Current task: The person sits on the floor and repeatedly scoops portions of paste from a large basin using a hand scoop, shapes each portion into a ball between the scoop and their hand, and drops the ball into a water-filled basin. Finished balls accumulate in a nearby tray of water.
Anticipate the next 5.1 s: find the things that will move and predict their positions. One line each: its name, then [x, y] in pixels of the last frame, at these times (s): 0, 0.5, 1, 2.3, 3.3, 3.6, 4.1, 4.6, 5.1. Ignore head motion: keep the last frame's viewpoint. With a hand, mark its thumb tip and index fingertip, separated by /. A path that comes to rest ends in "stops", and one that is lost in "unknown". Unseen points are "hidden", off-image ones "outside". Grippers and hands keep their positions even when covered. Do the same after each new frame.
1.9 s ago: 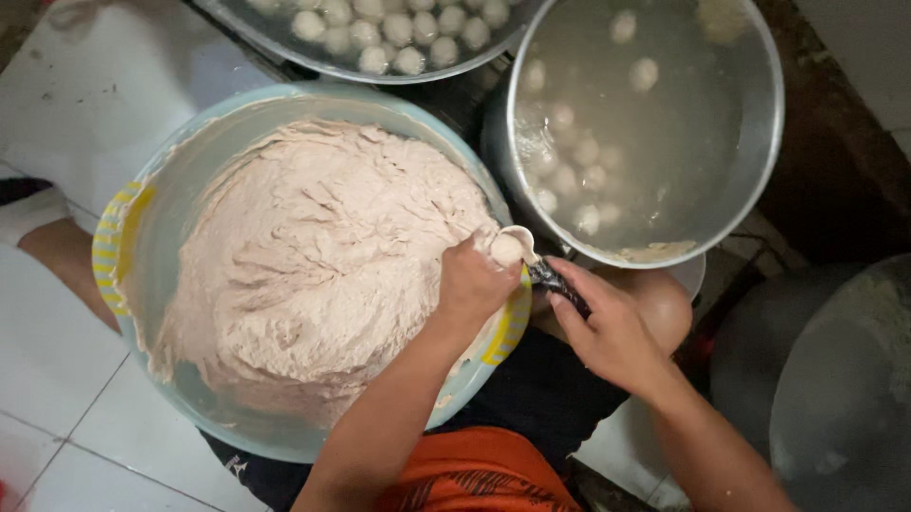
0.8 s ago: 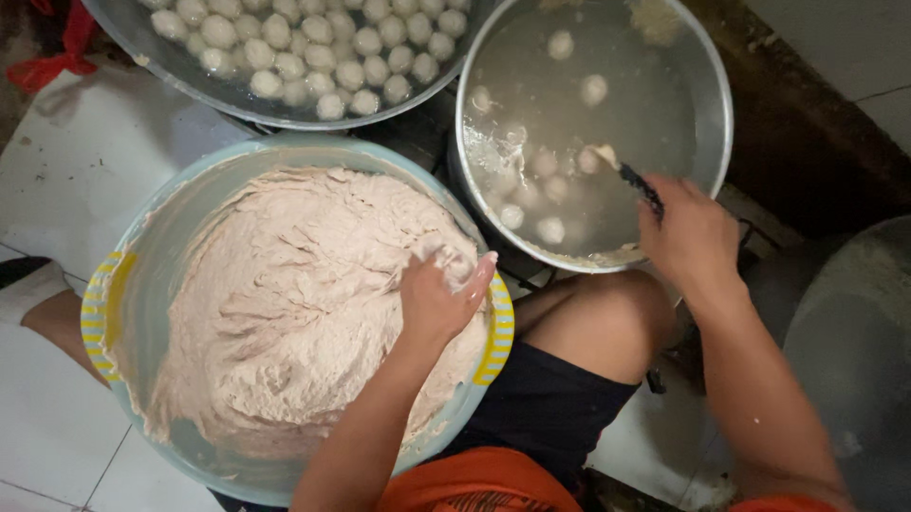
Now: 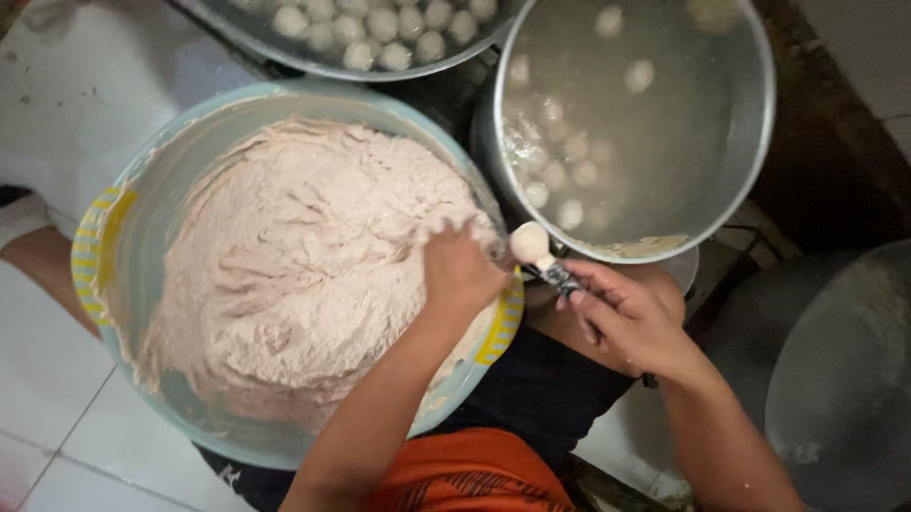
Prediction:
small scoop with black handle: [555, 273] [630, 234] [551, 285] [577, 259] [554, 263] [539, 279] [636, 224] [532, 283] [615, 177]
left hand: [511, 249]/[471, 225] [513, 241]/[495, 248] [518, 265]/[487, 233] [483, 234]/[432, 210] [520, 252]/[504, 247] [515, 262]/[495, 244] [507, 242]/[488, 245] [514, 258]/[501, 250] [489, 279]/[431, 269]
right hand: [578, 296]/[559, 261] [627, 264]/[627, 227] [572, 305]/[552, 273] [594, 283]/[577, 255] [569, 295]/[562, 258] [557, 305]/[543, 272] [644, 247]/[648, 213] [550, 310]/[539, 268] [619, 206]/[621, 164]

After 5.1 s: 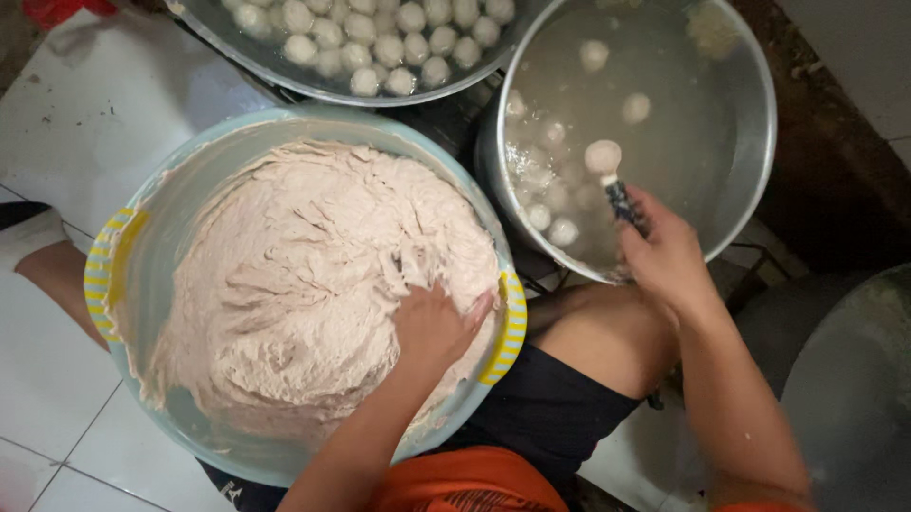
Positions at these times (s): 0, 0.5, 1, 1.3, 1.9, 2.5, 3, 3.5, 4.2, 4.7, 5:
small scoop with black handle: [618, 196] [646, 178] [531, 283] [579, 228] [536, 272] [609, 191] [544, 270] [549, 250] [607, 198] [531, 279] [593, 216]
left hand: [493, 296]/[435, 285] [508, 253]/[483, 247] [514, 261]/[500, 252] [504, 256]/[463, 242] [515, 260]/[498, 248] [509, 253]/[481, 243] [514, 256]/[494, 245] [473, 219]/[414, 197] [502, 235]/[490, 238] [506, 256]/[492, 237] [504, 250]/[471, 237]
right hand: [622, 225]/[623, 184] [643, 212]/[654, 182] [551, 305]/[536, 269] [592, 260]/[582, 221] [556, 299]/[549, 257] [614, 222]/[612, 176] [561, 303]/[550, 257] [566, 266]/[545, 239] [615, 229]/[609, 201] [553, 304]/[534, 271] [605, 248]/[598, 210]

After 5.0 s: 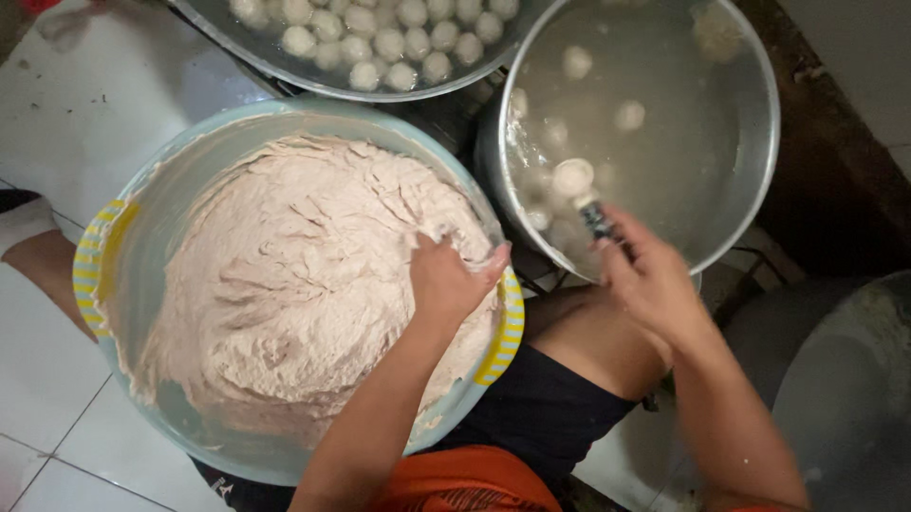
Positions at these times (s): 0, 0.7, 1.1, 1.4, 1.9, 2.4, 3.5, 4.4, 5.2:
small scoop with black handle: [594, 216] [526, 283] [609, 209] [624, 212] [523, 292] [609, 164] [530, 281] [526, 290] [662, 175]
left hand: [503, 249]/[470, 236] [507, 260]/[494, 248] [507, 258]/[465, 240] [504, 250]/[490, 247] [502, 274]/[481, 246] [484, 277]/[422, 249] [498, 261]/[472, 241] [507, 264]/[491, 256] [483, 219]/[462, 223]
right hand: [604, 249]/[598, 210] [544, 307]/[529, 271] [614, 245]/[613, 199] [620, 245]/[619, 215] [543, 317]/[523, 290] [608, 199]/[621, 162] [551, 300]/[533, 271] [541, 309]/[527, 274] [672, 214]/[681, 184]

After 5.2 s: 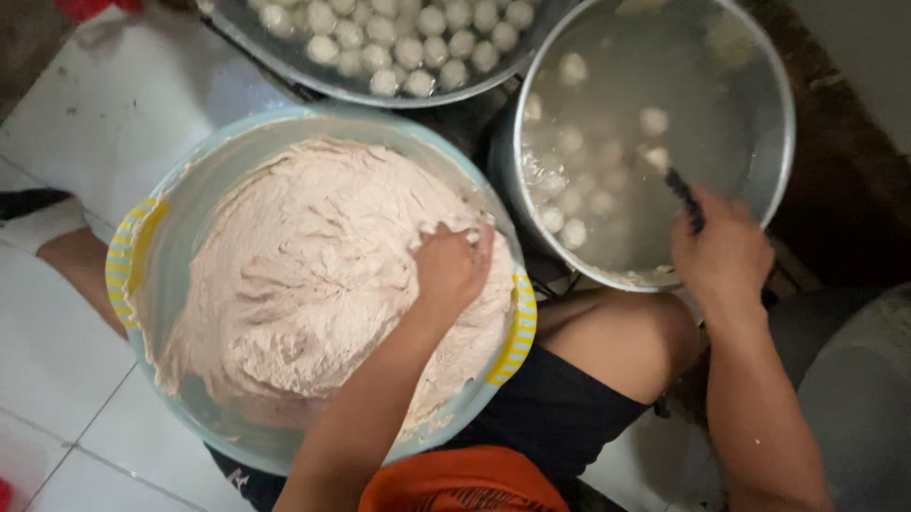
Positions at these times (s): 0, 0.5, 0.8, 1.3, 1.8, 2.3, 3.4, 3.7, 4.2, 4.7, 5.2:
small scoop with black handle: [675, 181] [556, 283] [549, 305] [675, 244] [542, 310] [669, 205] [694, 194] [665, 194] [634, 252] [543, 312] [662, 261]
left hand: [496, 223]/[476, 227] [529, 275]/[512, 262] [520, 283]/[502, 252] [516, 262]/[501, 263] [523, 288]/[511, 275] [279, 280]/[236, 278] [317, 358]/[281, 359] [421, 349]/[367, 310] [510, 262]/[491, 266] [521, 285]/[506, 275] [504, 266]/[484, 271]
right hand: [684, 219]/[693, 190] [570, 313]/[567, 274] [566, 328]/[550, 298] [667, 273]/[673, 243] [554, 337]/[543, 305] [679, 232]/[692, 206] [690, 225]/[706, 190] [672, 222]/[684, 198] [631, 284]/[636, 252] [556, 340]/[549, 298] [663, 292]/[674, 253]

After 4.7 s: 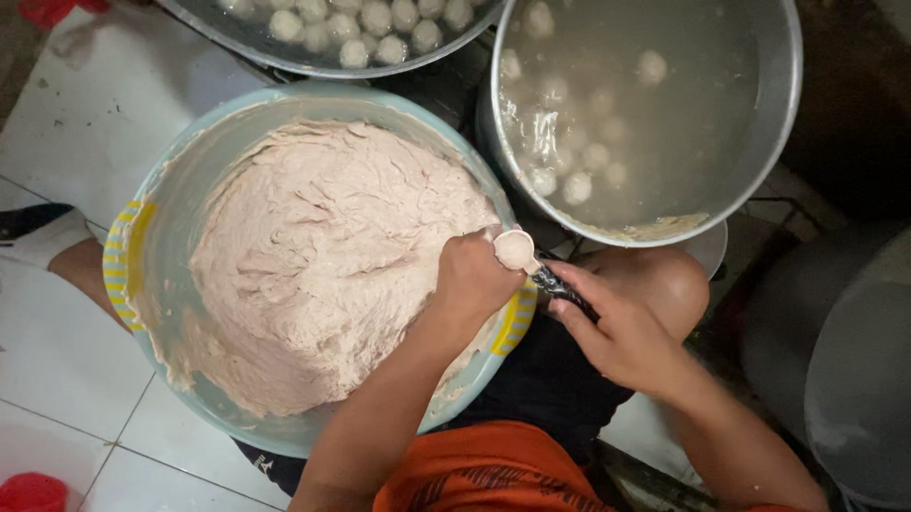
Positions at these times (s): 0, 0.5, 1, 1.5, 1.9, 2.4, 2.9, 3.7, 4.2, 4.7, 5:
small scoop with black handle: [544, 277] [667, 211] [545, 282] [630, 218] [668, 162] [565, 258] [629, 238] [550, 279] [652, 158] [602, 236] [550, 271]
left hand: [522, 252]/[505, 243] [502, 234]/[482, 242] [523, 258]/[505, 254] [482, 237]/[439, 214] [509, 245]/[478, 234] [528, 246]/[507, 239] [512, 242]/[476, 229] [521, 244]/[496, 239] [491, 237]/[442, 210] [527, 228]/[505, 235] [531, 244]/[518, 237]
right hand: [560, 305]/[549, 262] [669, 244]/[679, 202] [560, 313]/[553, 267] [638, 250]/[632, 211] [680, 194]/[691, 167] [579, 287]/[575, 252] [638, 269]/[639, 227] [569, 300]/[551, 273] [672, 194]/[678, 158] [617, 263]/[613, 241] [572, 293]/[562, 257]

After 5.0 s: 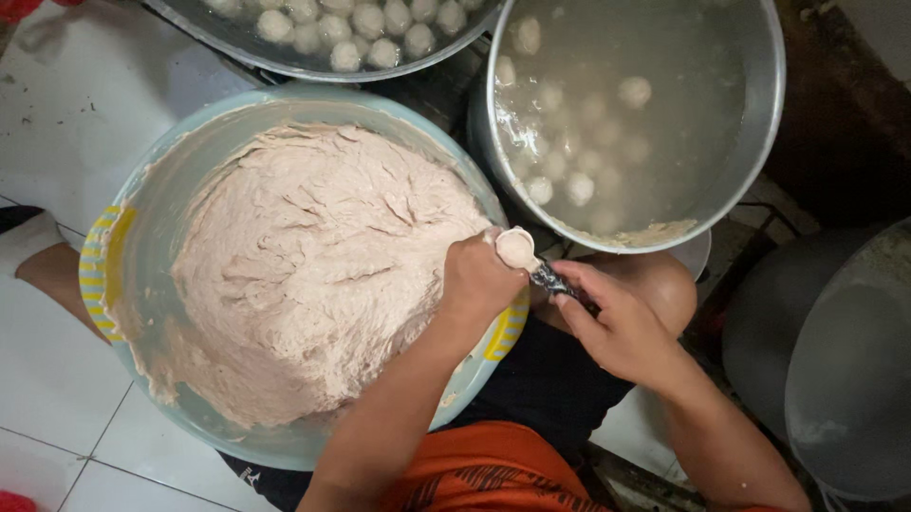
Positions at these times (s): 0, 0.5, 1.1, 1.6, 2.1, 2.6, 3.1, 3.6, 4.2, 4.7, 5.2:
small scoop with black handle: [544, 276] [655, 216] [544, 284] [670, 213] [538, 281] [639, 170] [676, 143] [545, 257] [647, 215] [541, 272] [637, 224]
left hand: [523, 248]/[511, 241] [510, 237]/[486, 241] [518, 258]/[504, 244] [507, 240]/[488, 243] [518, 256]/[508, 252] [464, 179]/[399, 159] [501, 224]/[483, 229] [521, 246]/[503, 237] [510, 234]/[480, 235] [522, 253]/[507, 245] [513, 245]/[472, 230]
right hand: [566, 297]/[556, 262] [661, 245]/[670, 207] [564, 306]/[547, 275] [665, 239]/[676, 201] [555, 304]/[542, 264] [639, 198]/[642, 163] [678, 180]/[695, 149] [567, 284]/[563, 251] [653, 241]/[659, 202] [559, 299]/[550, 257] [640, 261]/[644, 214]

